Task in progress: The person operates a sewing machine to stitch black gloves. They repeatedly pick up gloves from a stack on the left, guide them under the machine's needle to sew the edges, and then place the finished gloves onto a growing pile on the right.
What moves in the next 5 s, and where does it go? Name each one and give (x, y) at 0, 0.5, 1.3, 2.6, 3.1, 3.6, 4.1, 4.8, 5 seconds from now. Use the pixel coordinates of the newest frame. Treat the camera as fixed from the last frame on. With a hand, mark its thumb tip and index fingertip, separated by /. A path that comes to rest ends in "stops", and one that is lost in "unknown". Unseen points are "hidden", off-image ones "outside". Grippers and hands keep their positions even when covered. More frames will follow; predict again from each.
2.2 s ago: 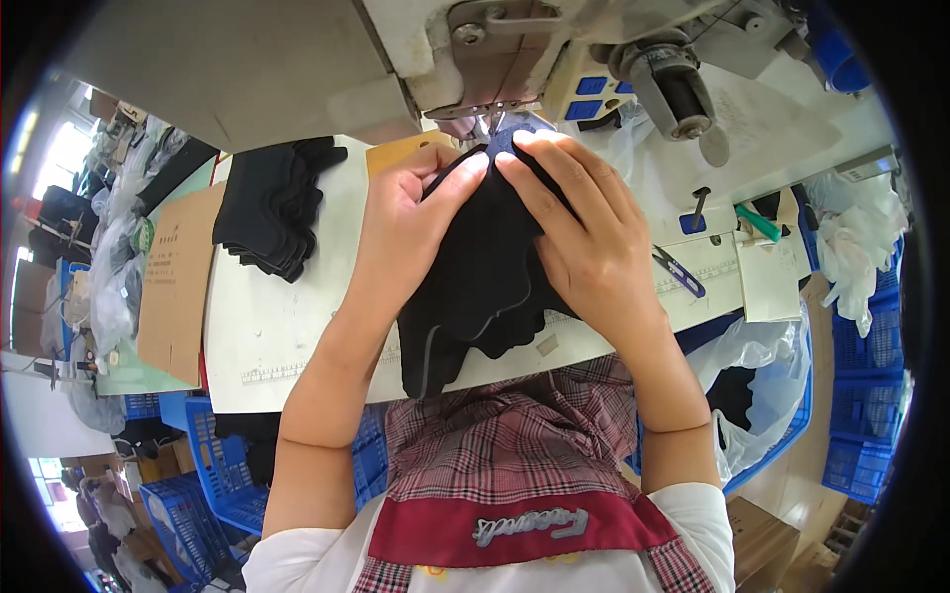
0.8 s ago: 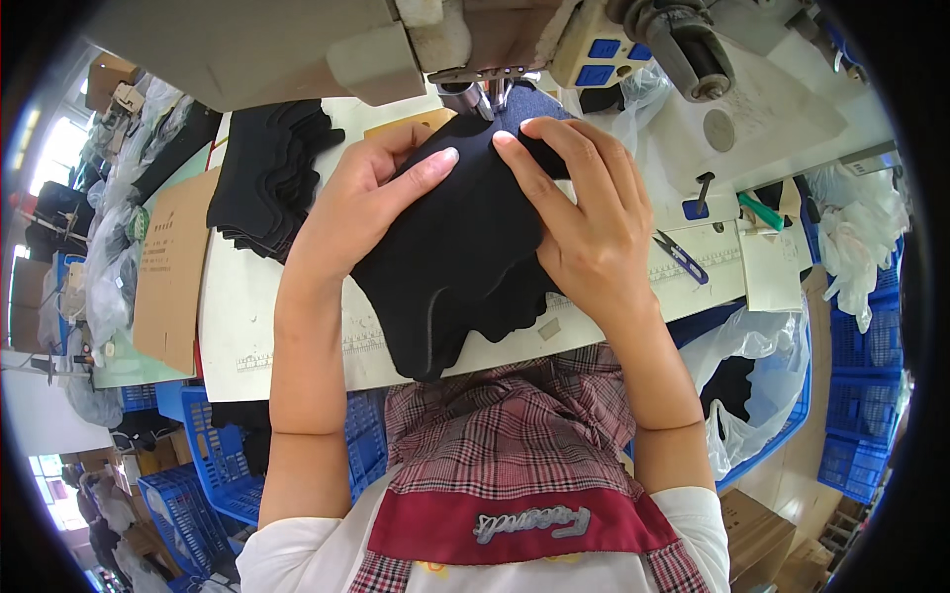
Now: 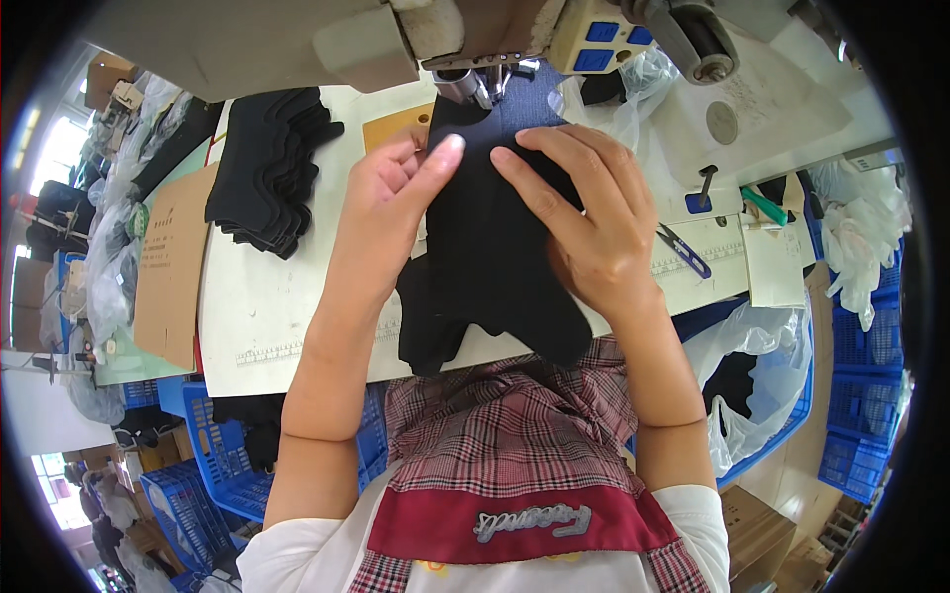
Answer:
black fabric piece: (499, 219) (518, 201) (502, 157) (513, 94) (509, 91) (518, 87) (351, 72) (257, 156) (257, 156)
black fabric piece: (423, 323) (423, 323) (423, 323) (423, 323) (423, 323) (423, 323) (423, 323) (505, 259) (499, 237)
left hand: (449, 143)/(461, 142) (434, 216)/(470, 176) (438, 161)/(467, 123) (465, 132)/(457, 110) (452, 124)/(449, 107) (436, 149)/(438, 150) (316, 34)/(323, 33) (457, 200)/(450, 175) (492, 177)/(492, 186)
right hand: (539, 203)/(511, 153) (553, 205)/(535, 149) (547, 199)/(517, 141) (536, 147)/(528, 112) (523, 127)/(525, 104) (533, 133)/(530, 108) (548, 246)/(577, 204) (558, 217)/(561, 168) (580, 191)/(564, 132)

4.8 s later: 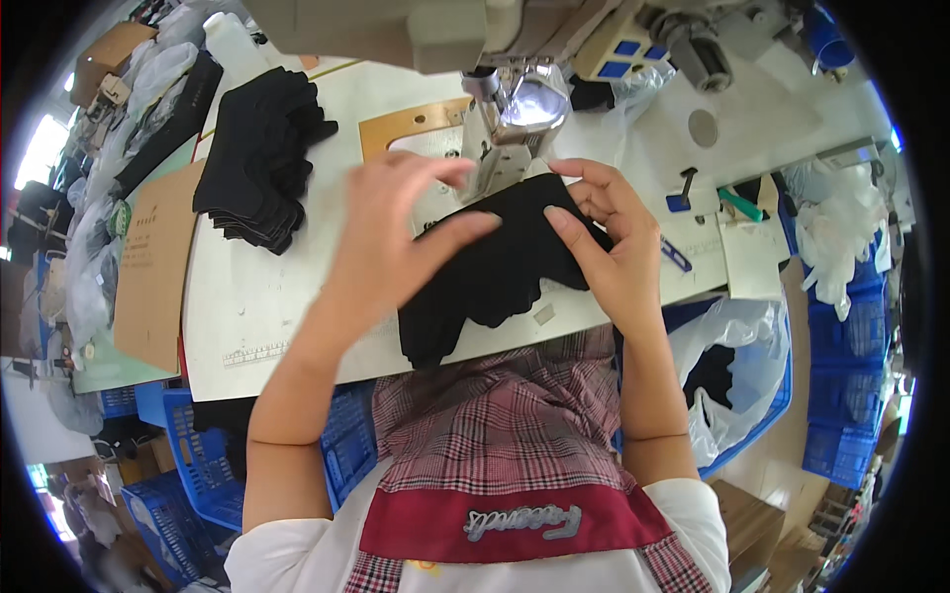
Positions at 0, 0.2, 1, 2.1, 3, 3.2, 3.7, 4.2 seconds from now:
black fabric piece: (508, 249) (499, 229) (472, 216) (463, 212) (502, 208) (507, 199) (504, 177) (499, 156)
left hand: (458, 195)/(451, 171) (493, 173)/(490, 182) (472, 117)/(464, 143) (455, 142)/(455, 147) (467, 132)/(470, 136) (419, 156)/(429, 137) (431, 190)/(474, 146) (436, 159)/(474, 123)
right hand: (551, 212)/(555, 167) (573, 188)/(561, 133) (543, 177)/(522, 122) (541, 180)/(517, 132) (540, 192)/(517, 150) (542, 184)/(517, 142) (573, 234)/(557, 179) (551, 193)/(520, 140)

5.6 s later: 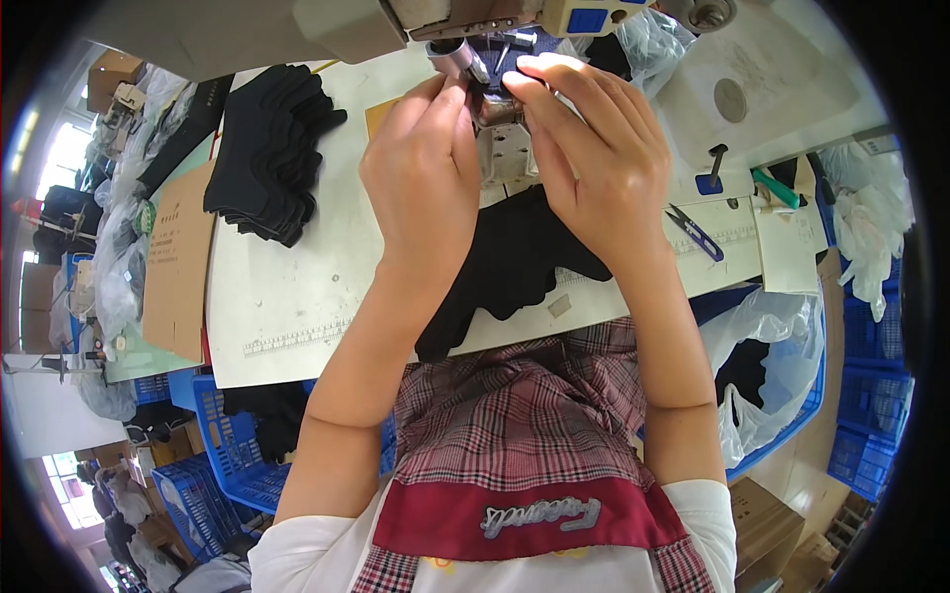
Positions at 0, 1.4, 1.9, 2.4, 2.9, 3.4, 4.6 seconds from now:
black fabric piece: (505, 65) (290, 74) (257, 142) stops
black fabric piece: (512, 255) (512, 255) (501, 256) (494, 208) (484, 202) (482, 199) (469, 194)
left hand: (462, 111)/(458, 86) (244, 52)/(250, 45) (263, 142)/(250, 134) (487, 133)/(482, 152) (471, 103)/(476, 127) (471, 98)/(478, 119) (465, 115)/(469, 114)
right hand: (536, 117)/(527, 86) (559, 196)/(583, 148) (557, 228)/(581, 205) (598, 199)/(544, 124) (545, 156)/(523, 97) (545, 155)/(518, 97) (543, 156)/(514, 103)

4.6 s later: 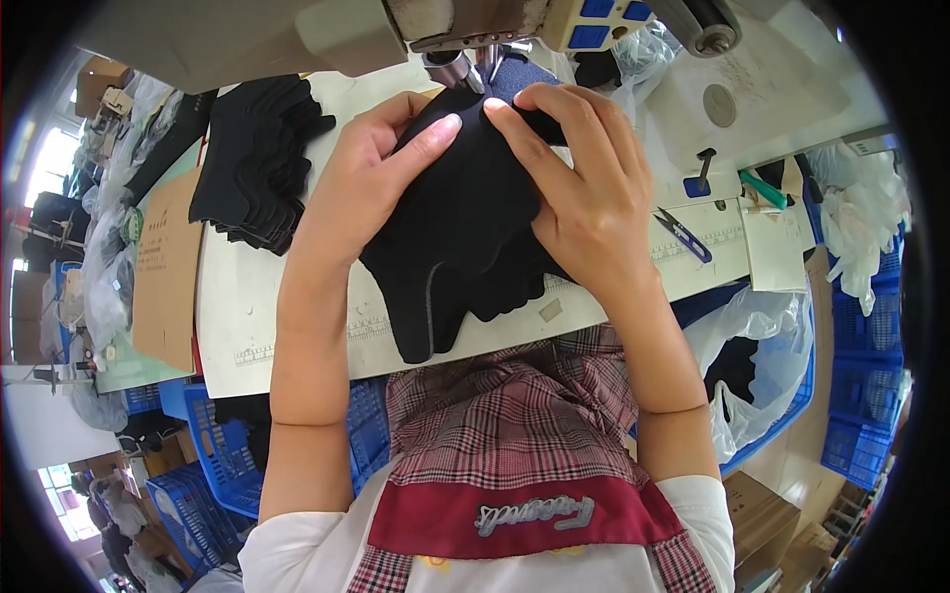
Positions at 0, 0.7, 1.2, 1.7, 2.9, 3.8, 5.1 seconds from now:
black fabric piece: (460, 200) (481, 206) (515, 195) (503, 165) (504, 108) (498, 84) (413, 65)
left hand: (459, 122)/(461, 120) (461, 107)/(463, 111) (430, 216)/(471, 173) (430, 188)/(466, 141) (447, 137)/(465, 99) (451, 110)/(453, 91) (382, 34)/(398, 40)
right hand: (535, 163)/(508, 111) (536, 183)/(503, 135) (541, 161)/(515, 116) (571, 231)/(526, 163) (533, 161)/(511, 112) (520, 106)/(525, 92) (549, 178)/(576, 129)

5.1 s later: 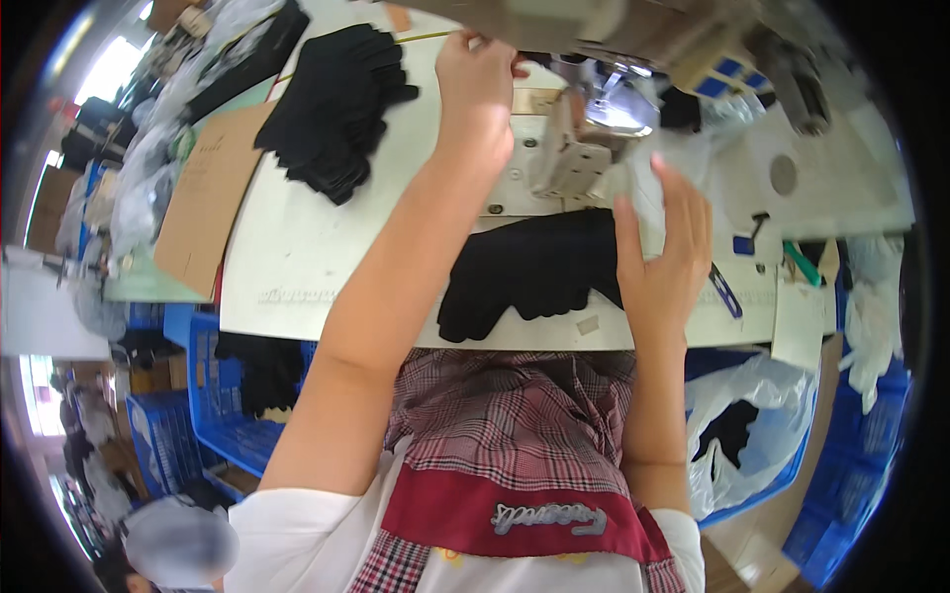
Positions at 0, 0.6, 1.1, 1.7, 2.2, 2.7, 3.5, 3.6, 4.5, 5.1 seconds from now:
black fabric piece: (537, 59) (347, 88) stops
black fabric piece: (534, 264) (534, 264) (573, 231) (549, 199) (540, 194) (530, 193) (559, 201) (567, 204) (594, 162) (606, 137)
left hand: (504, 22)/(514, 32) (294, 70)/(281, 61) (576, 170)/(568, 179) (572, 110)/(572, 133) (567, 106)/(564, 123) (554, 128)/(551, 124) (567, 124)/(565, 127) (555, 124)/(555, 128) (518, 163)/(568, 130) (533, 132)/(573, 102)
right hand: (624, 200)/(661, 163) (589, 255)/(627, 230) (662, 213)/(654, 174) (627, 184)/(619, 130) (622, 175)/(616, 126) (613, 186)/(606, 134) (615, 207)/(604, 151) (619, 203)/(606, 149) (647, 244)/(628, 176) (635, 175)/(614, 121)

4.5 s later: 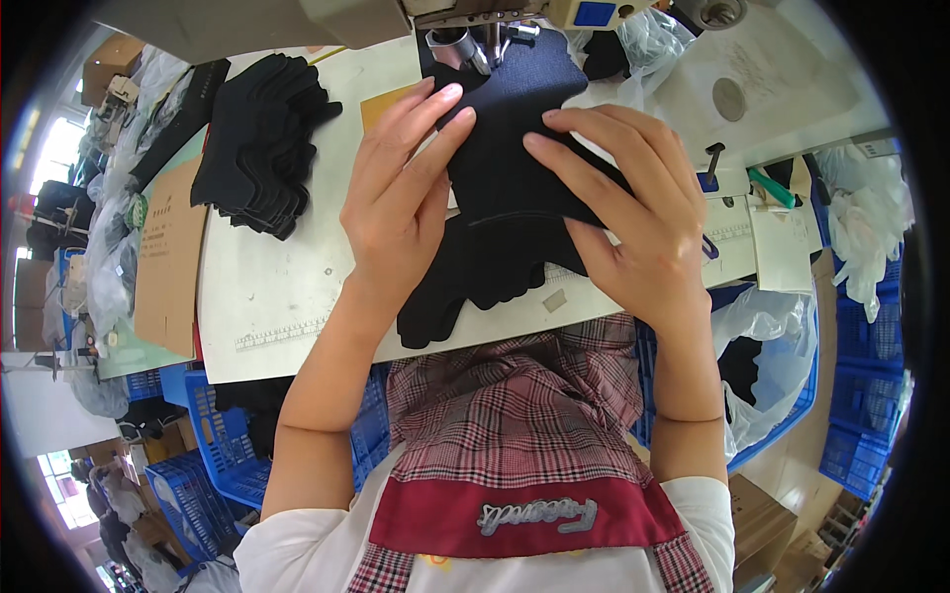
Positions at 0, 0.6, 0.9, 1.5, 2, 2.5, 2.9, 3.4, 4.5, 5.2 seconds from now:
black fabric piece: (505, 136) (507, 108) (521, 79) (509, 60) (503, 63) (495, 62) (419, 46) (248, 135) stops
black fabric piece: (487, 259) (487, 259) (487, 259) (487, 259) (487, 259) (487, 259) (487, 259) (487, 259) (487, 193) (473, 182)
left hand: (432, 159)/(470, 112) (439, 123)/(468, 81) (457, 113)/(470, 81) (467, 99)/(465, 77) (448, 91)/(452, 71) (434, 145)/(436, 127) (381, 26)/(408, 25) (200, 130)/(193, 128) (473, 101)/(481, 132) (468, 86)/(475, 110)
right hand: (585, 207)/(541, 142) (555, 138)/(514, 88) (528, 151)/(517, 103) (535, 106)/(533, 82) (531, 72)/(520, 52) (528, 79)/(525, 68) (551, 111)/(554, 82) (520, 234)/(563, 193) (560, 176)/(521, 108) (536, 150)/(521, 95)

